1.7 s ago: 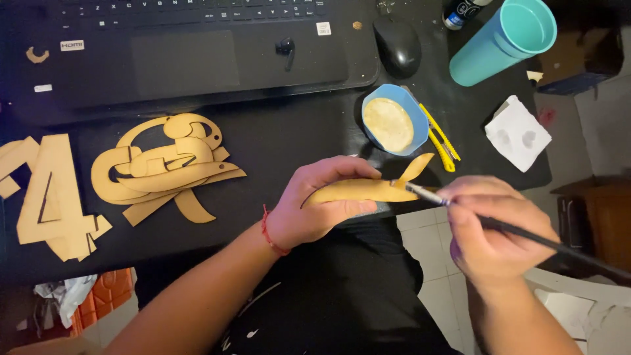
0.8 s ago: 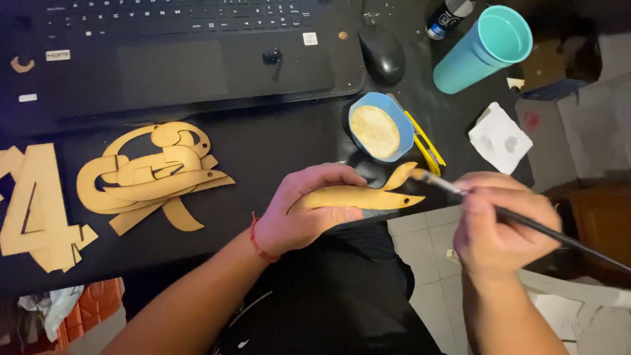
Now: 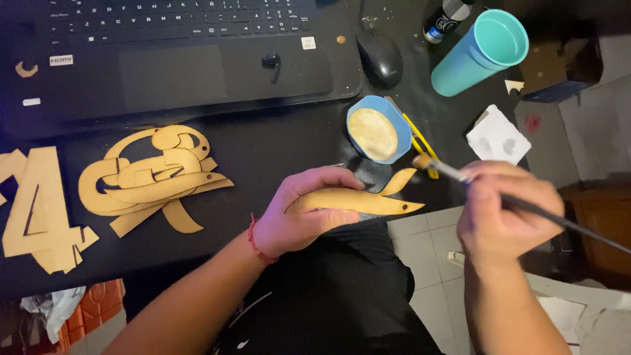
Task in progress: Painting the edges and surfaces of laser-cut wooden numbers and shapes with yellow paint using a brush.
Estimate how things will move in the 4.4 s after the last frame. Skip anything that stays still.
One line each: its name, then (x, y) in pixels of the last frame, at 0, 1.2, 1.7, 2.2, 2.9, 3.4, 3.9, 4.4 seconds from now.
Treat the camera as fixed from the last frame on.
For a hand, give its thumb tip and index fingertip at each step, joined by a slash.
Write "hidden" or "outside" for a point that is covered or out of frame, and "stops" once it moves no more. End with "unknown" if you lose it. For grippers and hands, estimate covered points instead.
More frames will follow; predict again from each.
black-handled paintbrush: (523, 205) (519, 214) (508, 236) (510, 236) (526, 215) (509, 256) (498, 252) (533, 201)
forked wooden cutout with a small branch: (358, 200) (356, 199) (356, 197) (357, 199) (356, 197) (355, 195) (355, 198) (343, 179)
left hand: (357, 217)/(359, 190) (358, 215)/(359, 188) (358, 214)/(360, 186) (358, 215)/(361, 190) (357, 214)/(359, 187) (357, 214)/(360, 187) (359, 217)/(360, 186) (347, 201)/(345, 173)
right hand: (470, 186)/(476, 190) (461, 189)/(465, 194) (458, 199)/(467, 204) (475, 199)/(479, 201) (477, 190)/(479, 194) (469, 214)/(478, 216) (439, 214)/(444, 215) (537, 197)/(522, 208)

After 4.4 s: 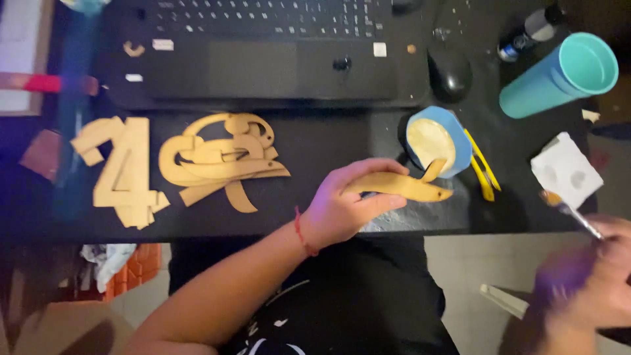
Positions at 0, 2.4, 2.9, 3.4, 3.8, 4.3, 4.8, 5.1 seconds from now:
black-handled paintbrush: (603, 240) (555, 264) (536, 258) (505, 249) (605, 324) (576, 306) (437, 252) (432, 245)
slim curved wooden cutout with a hole: (233, 171) (233, 171) (233, 171) (253, 171) (413, 213) (388, 200) (367, 197) (369, 196)
left hand: (401, 206)/(403, 178) outside (265, 93)/(212, 119) (228, 189)/(222, 175) (383, 239)/(377, 219) (368, 220)/(355, 222) (347, 218)/(349, 186) (351, 219)/(347, 208)
right hand: (610, 236)/(589, 245) (546, 280)/(534, 271) unknown

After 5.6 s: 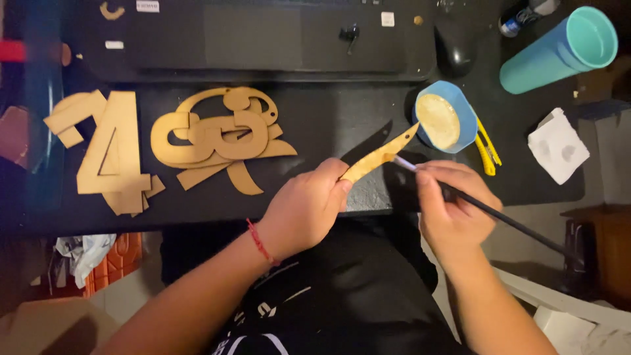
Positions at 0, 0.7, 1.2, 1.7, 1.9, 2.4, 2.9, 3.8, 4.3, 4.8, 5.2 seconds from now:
black-handled paintbrush: (478, 204) (474, 223) (440, 236) (436, 238) (460, 217) (435, 243) (492, 231) (488, 198) (523, 181) (540, 177) (496, 243)
left hand: (346, 184)/(345, 180) (342, 184)/(345, 183) (342, 184)/(345, 184) (338, 183)/(343, 184) (338, 184)/(343, 185) (332, 179)/(341, 186) (335, 182)/(334, 195) (335, 182)/(339, 187) (339, 184)/(338, 192) (337, 183)/(339, 183) (335, 182)/(340, 183)
right hand: (416, 172)/(420, 174) (420, 174)/(422, 203) (397, 180)/(405, 202) (402, 181)/(408, 204) (416, 163)/(415, 168) (397, 189)/(397, 193) (447, 163)/(449, 189) (433, 162)/(446, 161) (455, 148)/(465, 161) (462, 131)/(471, 138) (419, 200)/(424, 206)

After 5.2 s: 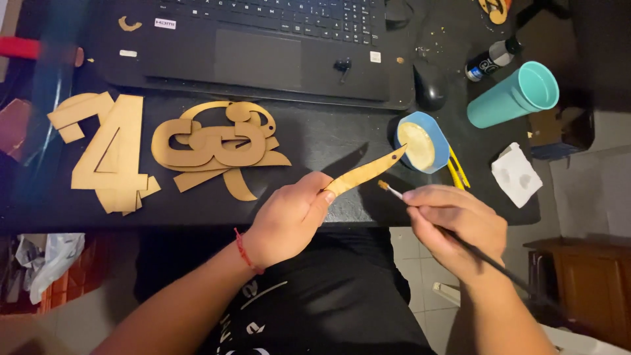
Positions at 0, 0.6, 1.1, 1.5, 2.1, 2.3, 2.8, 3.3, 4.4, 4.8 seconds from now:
black-handled paintbrush: (468, 247) (471, 199) (511, 185) (506, 177) (522, 157) (529, 165) (423, 205) (413, 223) (383, 235) (414, 227)
slim curved wooden cutout with a hole: (363, 174) (361, 174) (363, 176) (358, 173) (359, 176) (359, 169) (348, 153) (344, 153) (349, 154) (352, 158)
right hand: (403, 209)/(407, 214) (441, 168)/(445, 182) (454, 157)/(461, 172) (457, 158)/(462, 172) (483, 133)/(485, 153) (503, 138)/(506, 157) (360, 189)/(372, 190) (359, 183)/(367, 181) (346, 190)/(346, 193) (339, 203)/(343, 201)

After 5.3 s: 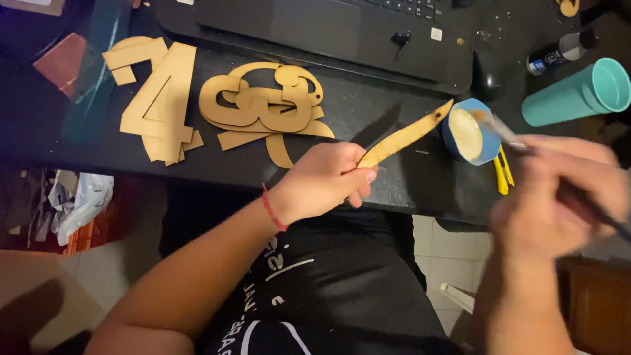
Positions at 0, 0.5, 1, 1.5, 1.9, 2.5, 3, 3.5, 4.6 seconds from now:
black-handled paintbrush: (562, 184) (501, 223) (455, 185) (525, 163) (517, 160) (567, 160) (555, 147) (598, 154) (563, 175)
slim curved wooden cutout with a hole: (400, 139) (396, 213) (426, 226) (457, 187) (450, 185) (391, 140) (394, 145) (407, 154) (413, 166)
left hand: (369, 171)/(362, 184) (387, 169)/(385, 188) (462, 167)/(445, 188) (424, 189)/(431, 222) (422, 195)/(438, 196) (382, 165)/(392, 150) (379, 163)/(393, 153) (395, 170)/(408, 166) (392, 180)/(416, 171)
right hand: (522, 145)/(524, 161) (466, 214)/(442, 192) (438, 208)/(396, 200) (481, 189)/(456, 162) (487, 176)/(464, 151) (512, 142)/(514, 129) (507, 153)/(509, 144) (560, 146)/(553, 150) (489, 161)/(501, 156)

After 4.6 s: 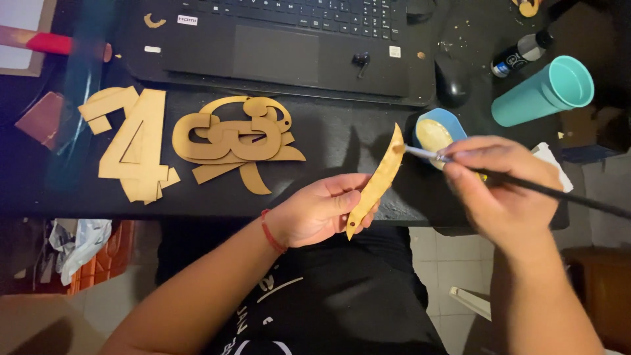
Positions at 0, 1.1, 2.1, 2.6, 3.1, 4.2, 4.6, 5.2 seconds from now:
black-handled paintbrush: (513, 180) (525, 168) (543, 128) (522, 209) (497, 241) (476, 233) (496, 221) (463, 264)
right hand: (445, 172)/(454, 167) (454, 154)/(461, 158) (481, 123)/(499, 120) (444, 193)/(450, 196) (426, 223)/(433, 222) (433, 183)/(433, 194) (432, 191)/(436, 198) (396, 226)/(402, 227)

